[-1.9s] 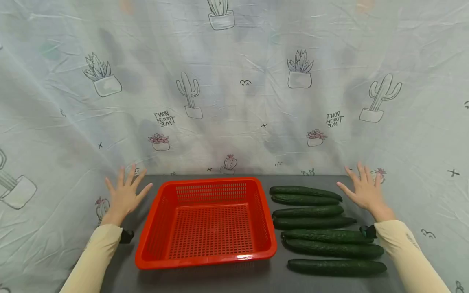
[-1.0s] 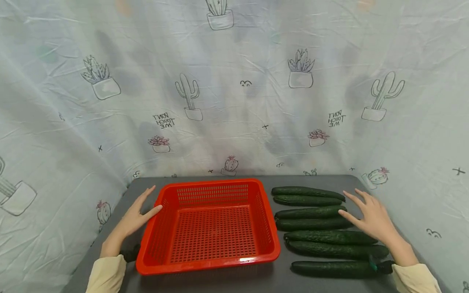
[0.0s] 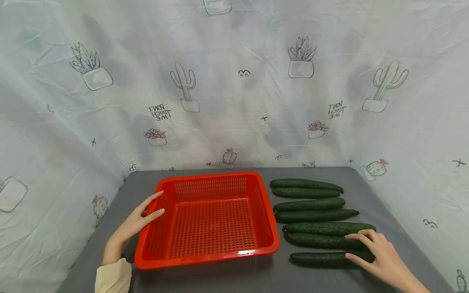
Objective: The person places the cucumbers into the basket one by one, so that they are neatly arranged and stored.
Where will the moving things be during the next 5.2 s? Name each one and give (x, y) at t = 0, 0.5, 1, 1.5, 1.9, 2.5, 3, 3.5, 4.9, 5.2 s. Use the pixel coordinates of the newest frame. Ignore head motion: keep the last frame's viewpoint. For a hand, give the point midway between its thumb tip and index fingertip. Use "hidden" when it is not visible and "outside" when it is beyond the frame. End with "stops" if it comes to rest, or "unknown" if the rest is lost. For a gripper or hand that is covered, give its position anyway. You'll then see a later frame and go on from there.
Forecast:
dark green cucumber: (338, 260) (338, 260) (337, 258) (341, 257) (345, 238) (311, 204) (275, 193) (247, 186) (215, 188) (214, 191)
right hand: (346, 249) (346, 262) (346, 262) (351, 258) (361, 241) (323, 208) (285, 195) (257, 188) (218, 188) (217, 191)

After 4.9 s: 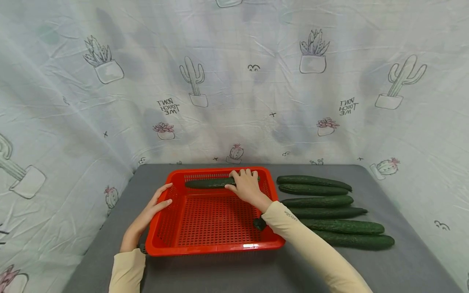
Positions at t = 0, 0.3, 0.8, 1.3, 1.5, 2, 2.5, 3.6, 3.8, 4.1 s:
dark green cucumber: (222, 183) (221, 186) (220, 193) stops
right hand: (225, 183) (224, 186) (223, 194) (226, 195) (226, 195) (225, 194) (224, 184) (257, 185) (264, 189) (280, 195)

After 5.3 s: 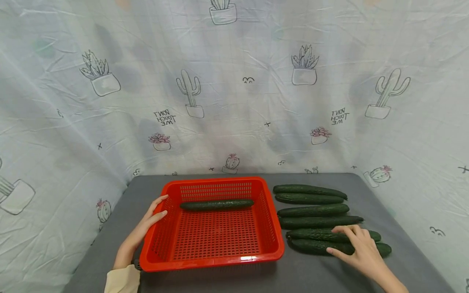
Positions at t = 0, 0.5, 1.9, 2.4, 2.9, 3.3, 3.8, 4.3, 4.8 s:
curved dark green cucumber: (339, 248) (339, 248) (339, 245) (342, 229) (334, 210) (314, 202) (290, 198) (268, 197) (246, 197)
right hand: (329, 243) (341, 255) (338, 248) (342, 233) (333, 213) (312, 205) (287, 200) (263, 198) (241, 198)

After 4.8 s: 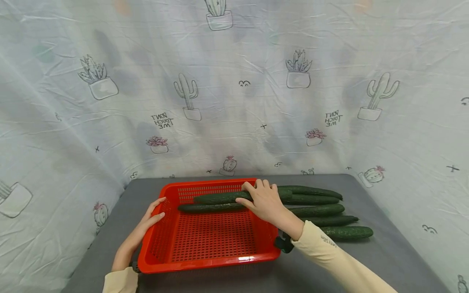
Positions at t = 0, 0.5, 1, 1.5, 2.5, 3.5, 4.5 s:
curved dark green cucumber: (243, 197) (228, 196) (221, 202) (217, 209) (217, 213) stops
right hand: (238, 198) (222, 196) (213, 201) (209, 207) (212, 214) (214, 206) (262, 204)

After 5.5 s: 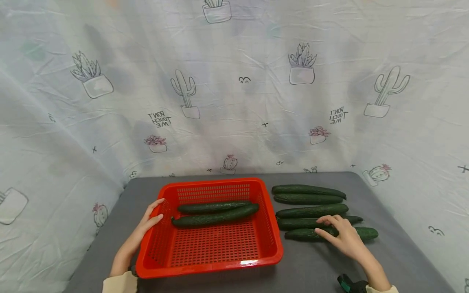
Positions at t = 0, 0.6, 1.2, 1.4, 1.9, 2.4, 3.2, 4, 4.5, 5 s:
bumpy dark green cucumber: (331, 234) (331, 234) (328, 234) (328, 236) (327, 232) (331, 216) (292, 189) (243, 188) (224, 199) (216, 210)
right hand: (316, 229) (328, 240) (324, 237) (323, 239) (324, 235) (328, 218) (286, 191) (238, 190) (218, 201) (209, 212)

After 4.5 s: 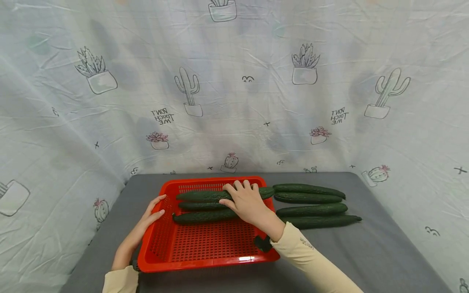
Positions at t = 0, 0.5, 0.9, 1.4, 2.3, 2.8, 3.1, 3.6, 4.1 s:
bumpy dark green cucumber: (225, 196) (217, 207) (217, 215) (217, 226) (217, 233) stops
right hand: (219, 198) (209, 209) (207, 216) (214, 225) (223, 203) (240, 198) (257, 195) (282, 205) (301, 217)

